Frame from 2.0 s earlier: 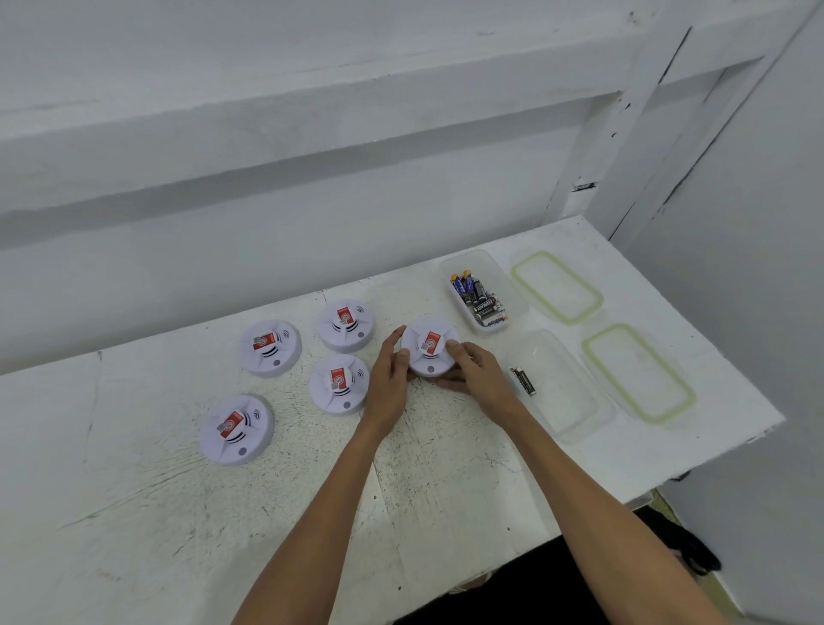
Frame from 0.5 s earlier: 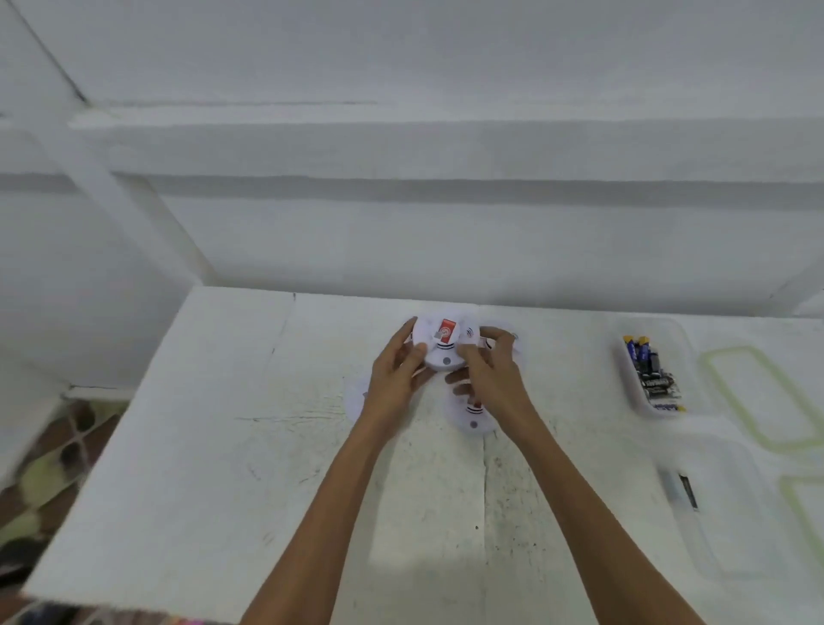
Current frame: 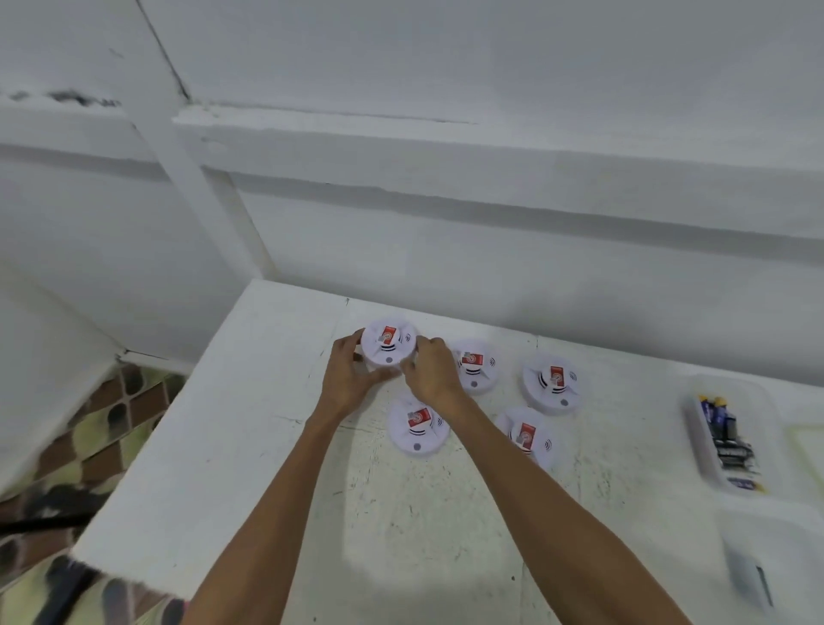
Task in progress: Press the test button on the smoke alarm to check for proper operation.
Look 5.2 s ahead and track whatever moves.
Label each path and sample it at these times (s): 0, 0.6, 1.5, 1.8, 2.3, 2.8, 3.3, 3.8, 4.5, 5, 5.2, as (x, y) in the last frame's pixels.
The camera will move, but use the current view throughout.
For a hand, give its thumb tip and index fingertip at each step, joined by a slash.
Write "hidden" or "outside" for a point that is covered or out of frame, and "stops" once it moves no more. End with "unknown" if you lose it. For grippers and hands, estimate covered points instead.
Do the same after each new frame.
white round smoke alarm: (472, 367) (472, 367) (484, 353) (542, 382) (629, 478) (631, 514) (632, 513) (632, 517) (631, 520) (622, 508) (625, 508)
white battery cover plate: hidden hidden hidden (550, 386) (645, 479) (645, 518) (649, 519) (648, 522) (647, 523) (666, 516) (693, 505)
left hand: (404, 367)/(378, 336) (404, 370)/(364, 328) (483, 369)/(459, 338) (515, 389)/(520, 369) (631, 524)/(616, 453) (648, 567)/(612, 479) (639, 562)/(610, 470) (643, 567)/(611, 474) (636, 562)/(623, 485) (631, 556)/(608, 460) (654, 573)/(596, 454)
right hand: (407, 359)/(413, 347) (432, 352)/(427, 337) (497, 387)/(511, 349) (565, 393)/(574, 379) (661, 491)/(671, 482) (661, 525)/(678, 504) (626, 537)/(660, 503) (631, 542)/(653, 500) (623, 538)/(651, 500) (662, 514)/(680, 499) (709, 522)/(701, 499)

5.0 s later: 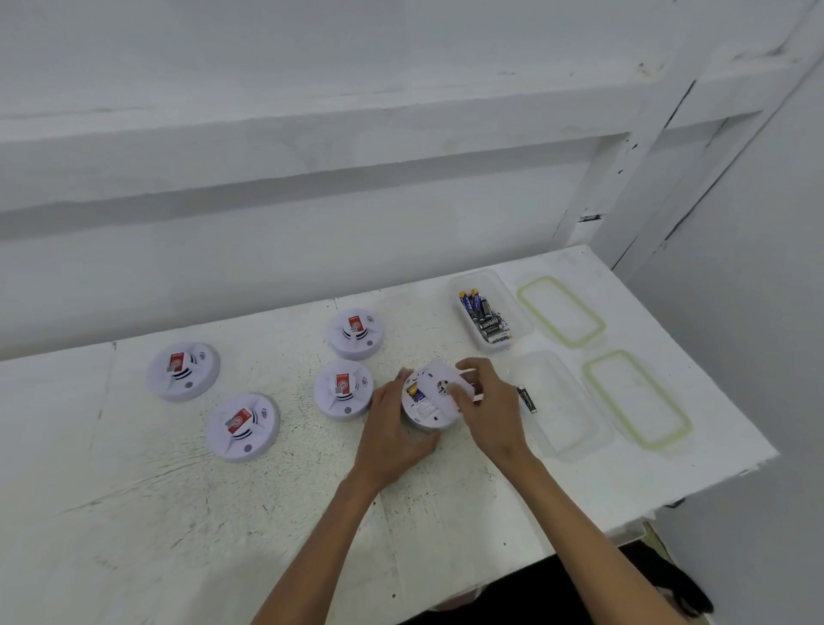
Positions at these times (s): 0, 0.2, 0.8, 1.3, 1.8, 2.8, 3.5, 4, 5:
white round smoke alarm: (430, 399) (432, 398) (429, 397) (424, 392) (421, 392) (423, 397) (430, 401) (435, 413) (441, 415)
white battery cover plate: (445, 385) (459, 368) (467, 374) (470, 384) stops
blue and yellow battery: (415, 390) (421, 382) (425, 380) (432, 376) (431, 379) (436, 386) (533, 369) (529, 391) (532, 396)
blue and yellow battery: hidden (425, 390) (425, 388) (427, 384) (426, 384) hidden (435, 393) (438, 401) (433, 407)
left hand: (445, 429)/(410, 369) (459, 431)/(403, 370) (453, 421)/(405, 368) (443, 412)/(399, 369) (439, 415)/(400, 368) (438, 429)/(409, 372) (438, 432)/(415, 377) (430, 429)/(410, 372) (454, 448)/(415, 376)
right hand: (451, 387)/(458, 370) (479, 375)/(470, 363) (472, 380)/(470, 377) (444, 391)/(445, 368) (439, 382)/(431, 370) (436, 379)/(436, 373) (535, 366)/(534, 360) (542, 385)/(535, 385) (556, 403)/(538, 377)

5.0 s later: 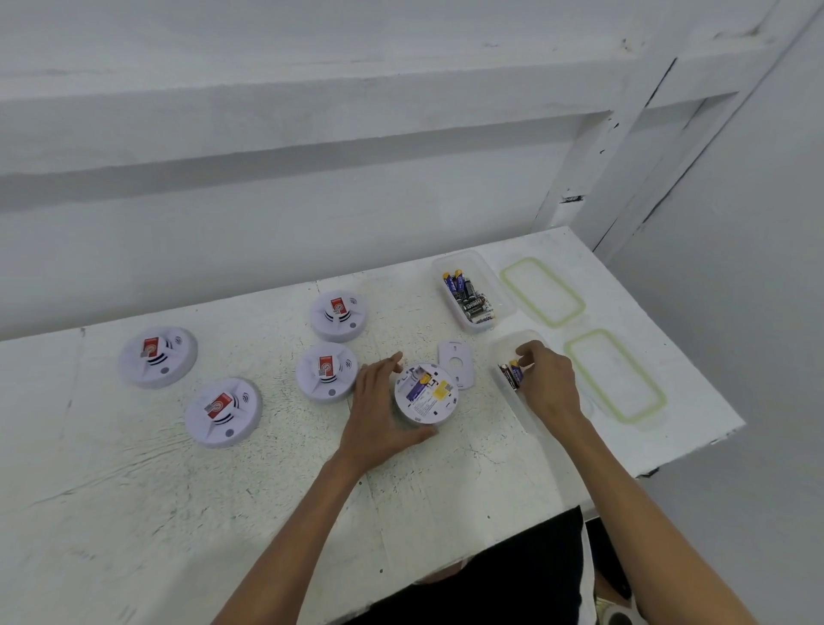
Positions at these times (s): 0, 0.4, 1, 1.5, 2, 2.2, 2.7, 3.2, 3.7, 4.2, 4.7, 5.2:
blue and yellow battery: (418, 387) (417, 386) (418, 389) (418, 390) (419, 381) (428, 370) (531, 355) (521, 371) stops
black and silver battery: hidden hidden hidden hidden hidden hidden hidden hidden hidden (470, 307) (469, 301) (445, 320)
right hand: (539, 380)/(522, 355) (540, 374)/(523, 353) (439, 368)/(431, 364) (420, 373)/(419, 372) (411, 378)/(422, 375) (419, 370)/(427, 364) (532, 361)/(530, 350) (531, 367)/(526, 367) (507, 319)/(500, 316) (480, 316)/(465, 308) (473, 298)/(470, 295) (434, 325)/(439, 319)

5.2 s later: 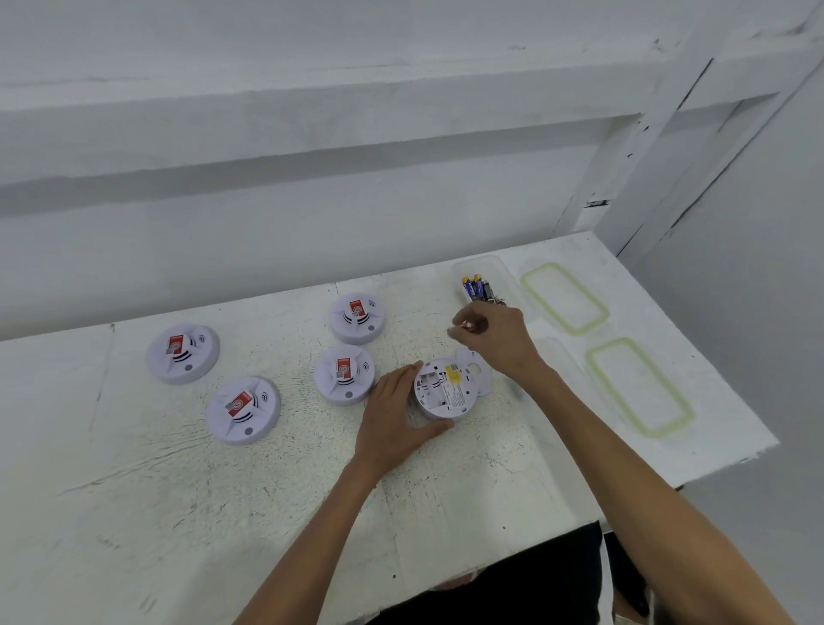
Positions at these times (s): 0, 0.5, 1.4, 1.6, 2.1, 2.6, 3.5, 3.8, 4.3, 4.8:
black and silver battery: (463, 326) (440, 366) (436, 390) (438, 391) (436, 389) (431, 379) (432, 378) (425, 379) stops
black and silver battery: hidden hidden hidden hidden hidden (498, 305) (463, 310) (434, 375) stops
right hand: (453, 330)/(458, 325) (431, 371)/(439, 356) (427, 383)/(431, 376) (430, 390)/(433, 383) (509, 306)/(505, 296) (520, 316)/(507, 307) (467, 308)/(463, 305) (428, 380)/(422, 376) (418, 399)/(424, 343) (418, 391)/(426, 352)

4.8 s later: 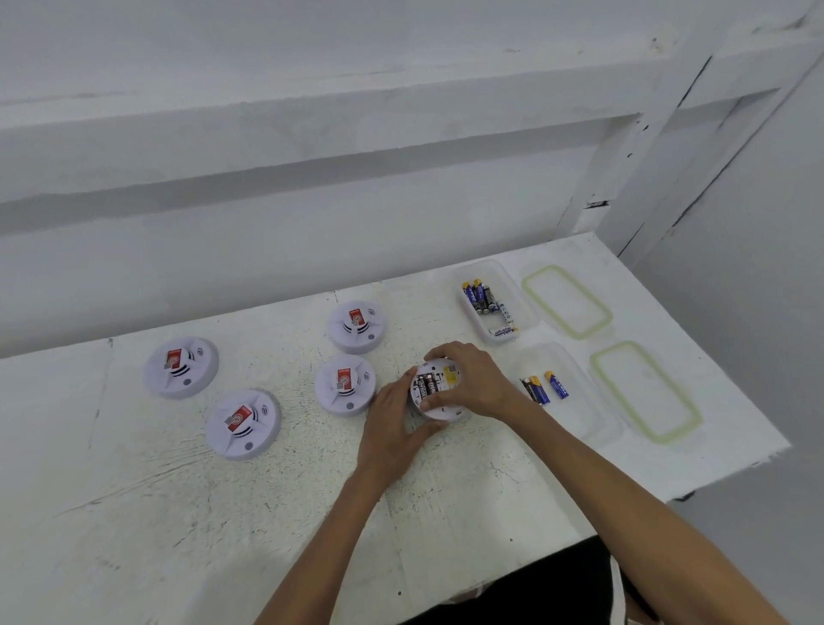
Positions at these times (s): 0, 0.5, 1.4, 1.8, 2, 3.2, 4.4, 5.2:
white battery cover plate: (475, 375) (475, 375) (475, 375) (475, 375) (472, 375) (470, 374) (448, 394) (439, 400)
black and silver battery: (422, 388) (427, 389) (440, 378) (442, 380) (443, 383) (443, 379) (431, 378) hidden
left hand: (449, 417)/(418, 370) (449, 418)/(424, 367) (456, 429)/(432, 377) (455, 430)/(433, 384) (451, 431)/(426, 375) (450, 424)/(417, 371) (450, 429)/(421, 374) (453, 426)/(418, 379)
right hand: (420, 401)/(427, 361) (427, 388)/(432, 360) (444, 380)/(459, 383) (465, 379)/(463, 384) (487, 366)/(480, 363) (469, 381)/(486, 369) (468, 369)/(481, 380) (453, 377)/(466, 370)

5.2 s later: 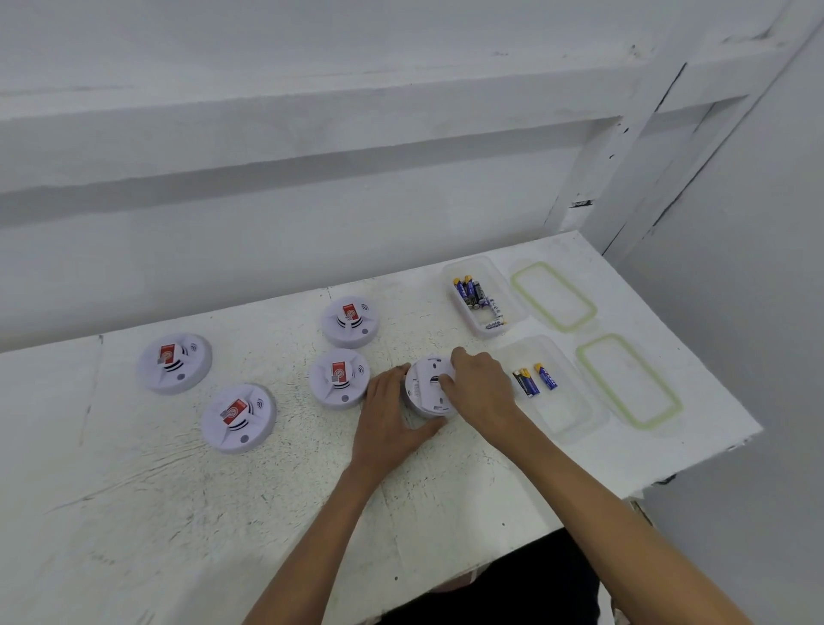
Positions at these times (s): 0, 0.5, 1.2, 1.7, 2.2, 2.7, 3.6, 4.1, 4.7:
left hand: (447, 415)/(412, 371) (444, 417)/(413, 367) (446, 417)/(414, 366) (453, 417)/(420, 370) (455, 420)/(418, 363) (449, 416)/(415, 371) (448, 417)/(418, 372) (433, 404)/(409, 359) (433, 404)/(408, 364)
right hand: (446, 369)/(459, 362) (435, 366)/(453, 363) (425, 397)/(448, 363) (429, 398)/(449, 357) (432, 404)/(453, 352) (425, 400)/(452, 351) (425, 405)/(445, 364) (437, 387)/(440, 370) (470, 354)/(451, 362)

